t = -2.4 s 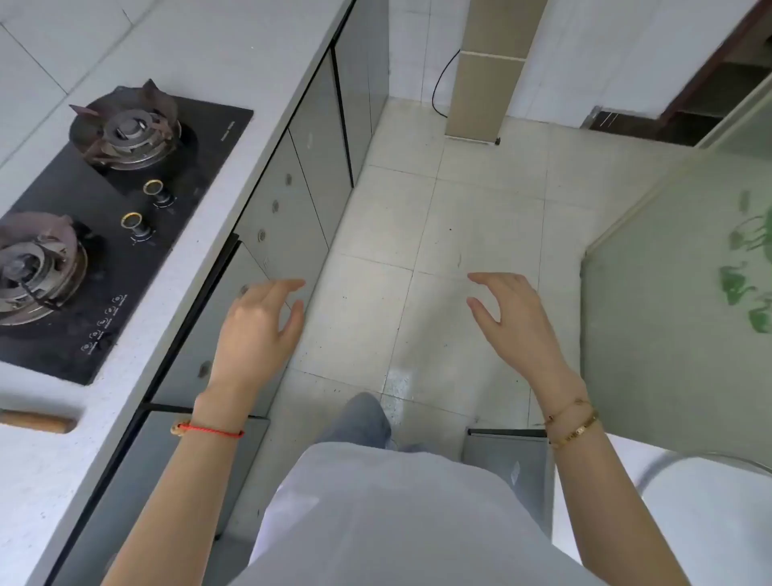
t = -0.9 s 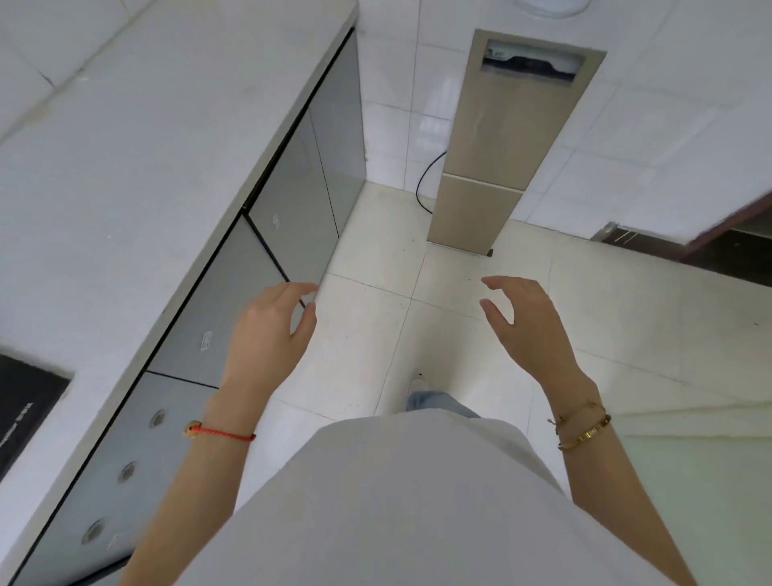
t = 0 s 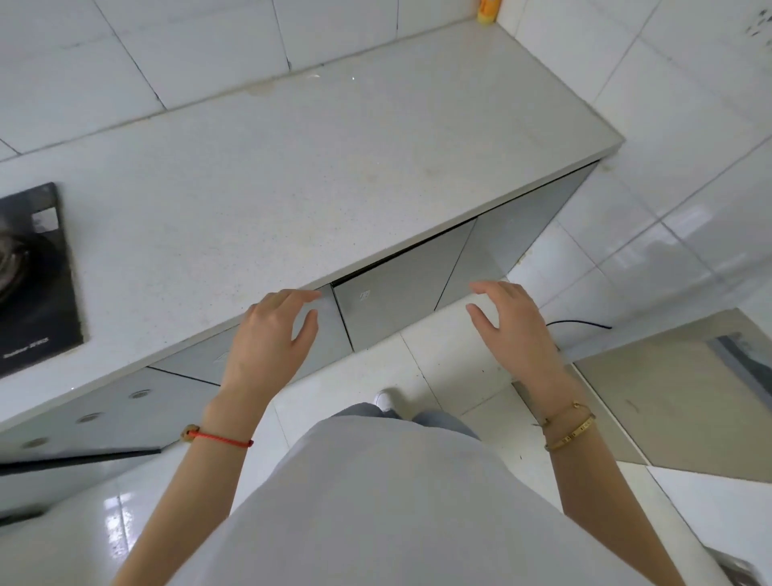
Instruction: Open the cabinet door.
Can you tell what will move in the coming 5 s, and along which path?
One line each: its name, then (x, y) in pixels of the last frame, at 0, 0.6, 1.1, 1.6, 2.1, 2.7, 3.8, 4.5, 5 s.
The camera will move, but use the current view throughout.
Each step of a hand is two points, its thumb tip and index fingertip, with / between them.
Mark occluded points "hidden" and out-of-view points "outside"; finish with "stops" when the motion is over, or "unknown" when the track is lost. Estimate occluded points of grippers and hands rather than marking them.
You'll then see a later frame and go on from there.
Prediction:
grey cabinet door with black trim: (302, 344) (302, 344) (302, 344) (302, 344) (302, 344) (285, 344) (299, 362) (292, 405) (259, 435)
left hand: (308, 315)/(315, 301) (320, 302)/(317, 288) (338, 323)/(330, 310) (339, 363)/(330, 354) (330, 361)/(323, 352) (298, 309)/(293, 301) (315, 347)/(303, 341) (325, 436)/(295, 433) (277, 511)/(257, 514)
right hand: (473, 307)/(473, 288) (447, 236)/(437, 222) (440, 245)/(427, 234) (409, 309)/(399, 300) (379, 326)/(371, 318) (348, 310)/(340, 298) (351, 351)/(342, 331) (335, 425)/(321, 414) (297, 490)/(276, 490)

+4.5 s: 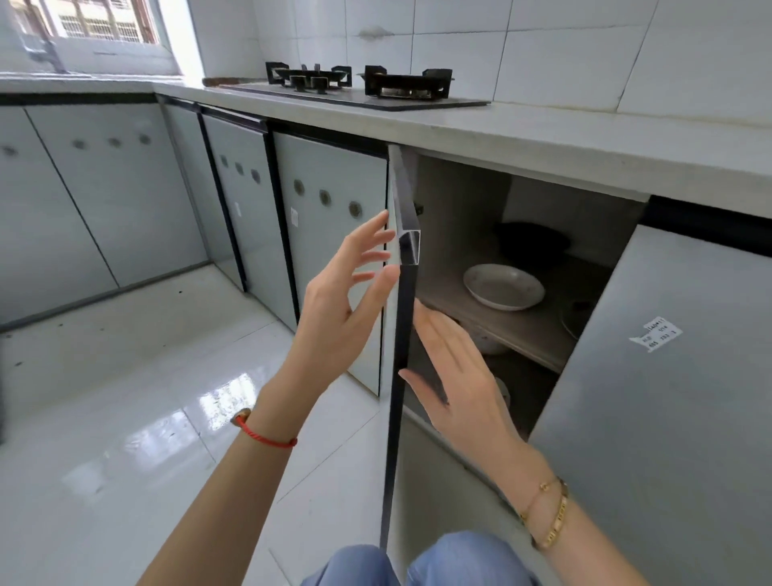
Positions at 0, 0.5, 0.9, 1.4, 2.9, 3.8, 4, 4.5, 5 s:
grey cabinet door with black trim: (396, 344) (340, 323) (323, 297) (315, 300) (328, 306) stops
grey cabinet door with black trim: (669, 411) (669, 411) (669, 411) (669, 411) (757, 345) (673, 495) (687, 531) outside outside
left hand: (392, 265)/(381, 214) (241, 258)/(237, 227) (170, 238)/(163, 195) (170, 242)/(160, 206) (612, 295)/(613, 269) (606, 399)/(628, 387) (627, 452)/(648, 435) outside unknown
right hand: (401, 367)/(416, 313) (275, 341)/(274, 281) (212, 317)/(207, 249) (232, 302)/(227, 247) (634, 252)/(658, 209) (670, 358)/(731, 290) (709, 406)/outside outside unknown

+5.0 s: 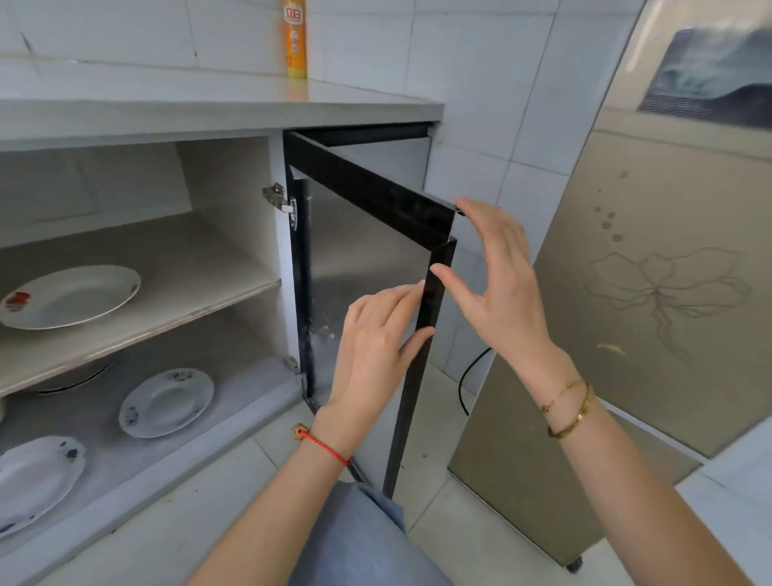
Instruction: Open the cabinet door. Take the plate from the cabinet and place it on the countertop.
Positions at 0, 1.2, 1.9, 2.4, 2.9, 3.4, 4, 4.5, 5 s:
grey cabinet door with black trim: (362, 302) (378, 309) (366, 291) stops
left hand: (429, 326)/(418, 282) (419, 302)/(414, 264) outside outside outside outside outside outside unknown
right hand: (438, 259)/(465, 202) (477, 229)/(492, 184) (191, 320)/(184, 289) (6, 331)/(3, 310) outside outside outside outside outside

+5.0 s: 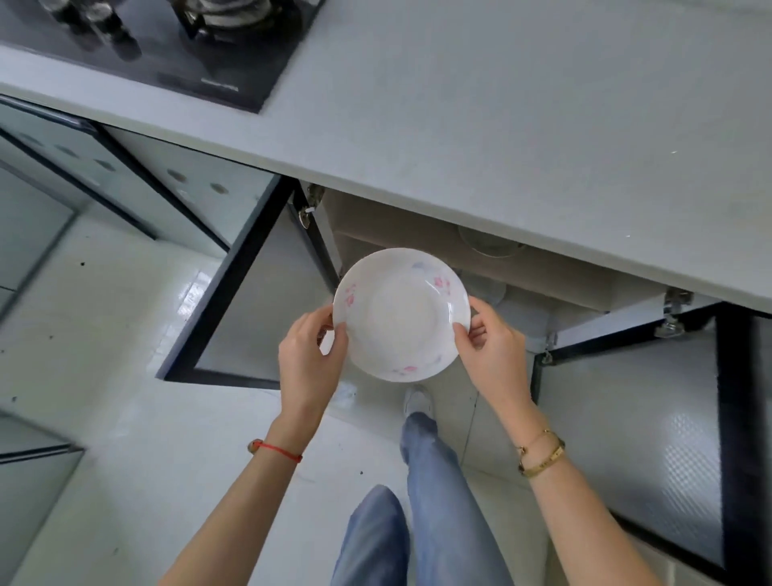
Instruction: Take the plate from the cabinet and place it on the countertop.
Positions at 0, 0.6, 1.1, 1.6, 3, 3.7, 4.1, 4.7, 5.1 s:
small white plate with pink flowers: (401, 314) (472, 132) (473, 24) outside outside stops
left hand: (342, 326)/(345, 313) (392, 134)/(399, 119) (410, 13)/(415, 11) outside outside (411, 238)/(417, 200) (404, 327)/(412, 290) (407, 308)/(416, 283) (426, 288)/(432, 272)
right hand: (457, 325)/(460, 298) (552, 142)/(555, 115) (539, 27)/(540, 14) outside (540, 3)/outside (654, 270)/(660, 235) (649, 371)/(657, 334) (573, 350)/(579, 327) (522, 311)/(529, 298)

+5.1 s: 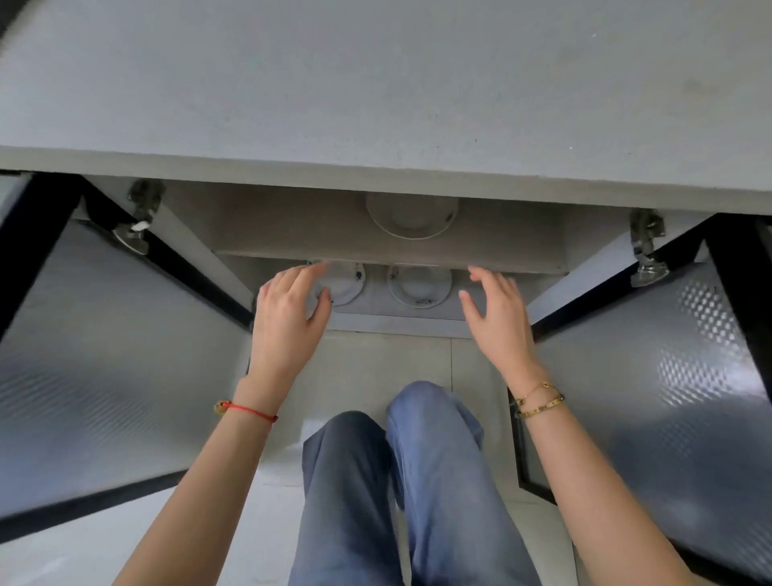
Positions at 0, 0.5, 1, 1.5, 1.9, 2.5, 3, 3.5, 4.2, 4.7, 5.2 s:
white plate with orange-red flowers: (413, 213) (413, 213) (411, 210) (407, 219) (395, 243) (345, 377) hidden outside outside outside outside
left hand: (322, 292)/(325, 269) (363, 228)/(360, 212) (375, 210)/(371, 205) (370, 221)/(369, 217) (351, 255)/(350, 246) (244, 432)/(241, 388) outside (137, 59)/outside outside outside outside
right hand: (464, 293)/(470, 273) (451, 233)/(460, 220) (447, 212)/(452, 211) (446, 222)/(444, 218) (441, 251)/(443, 234) (466, 381)/(467, 326) (675, 563)/(689, 373) (646, 98)/outside outside outside outside

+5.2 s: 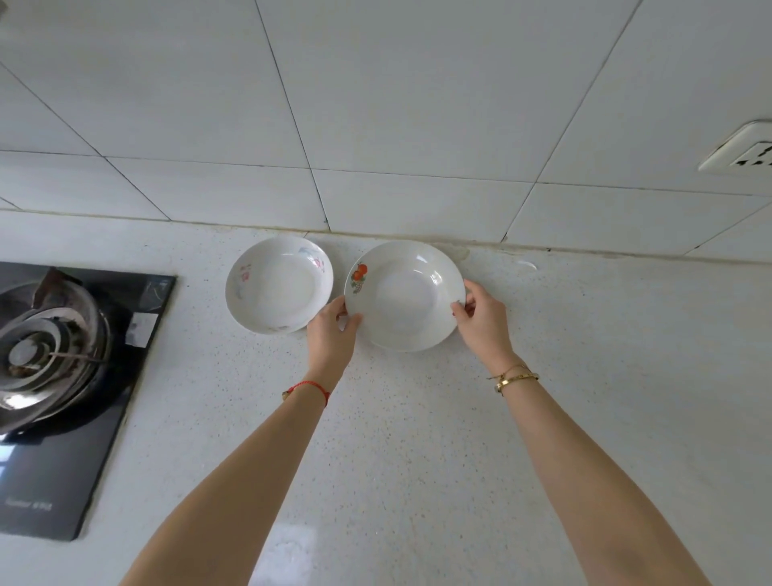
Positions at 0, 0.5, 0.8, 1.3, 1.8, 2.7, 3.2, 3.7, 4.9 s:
scalloped white plate with blue flowers: (344, 478) (344, 478) (344, 478) (344, 478) (344, 478) (344, 478) (344, 478) (344, 478) (343, 443)
left hand: (360, 316)/(360, 310) (334, 350)/(325, 320) (303, 475)/(299, 432) outside outside outside outside (282, 567)/(282, 550) (321, 457)/(315, 453)
right hand: (455, 302)/(457, 280) (470, 340)/(478, 313) (492, 439)/(499, 398) outside outside outside outside (389, 561)/(394, 542) (360, 453)/(368, 441)

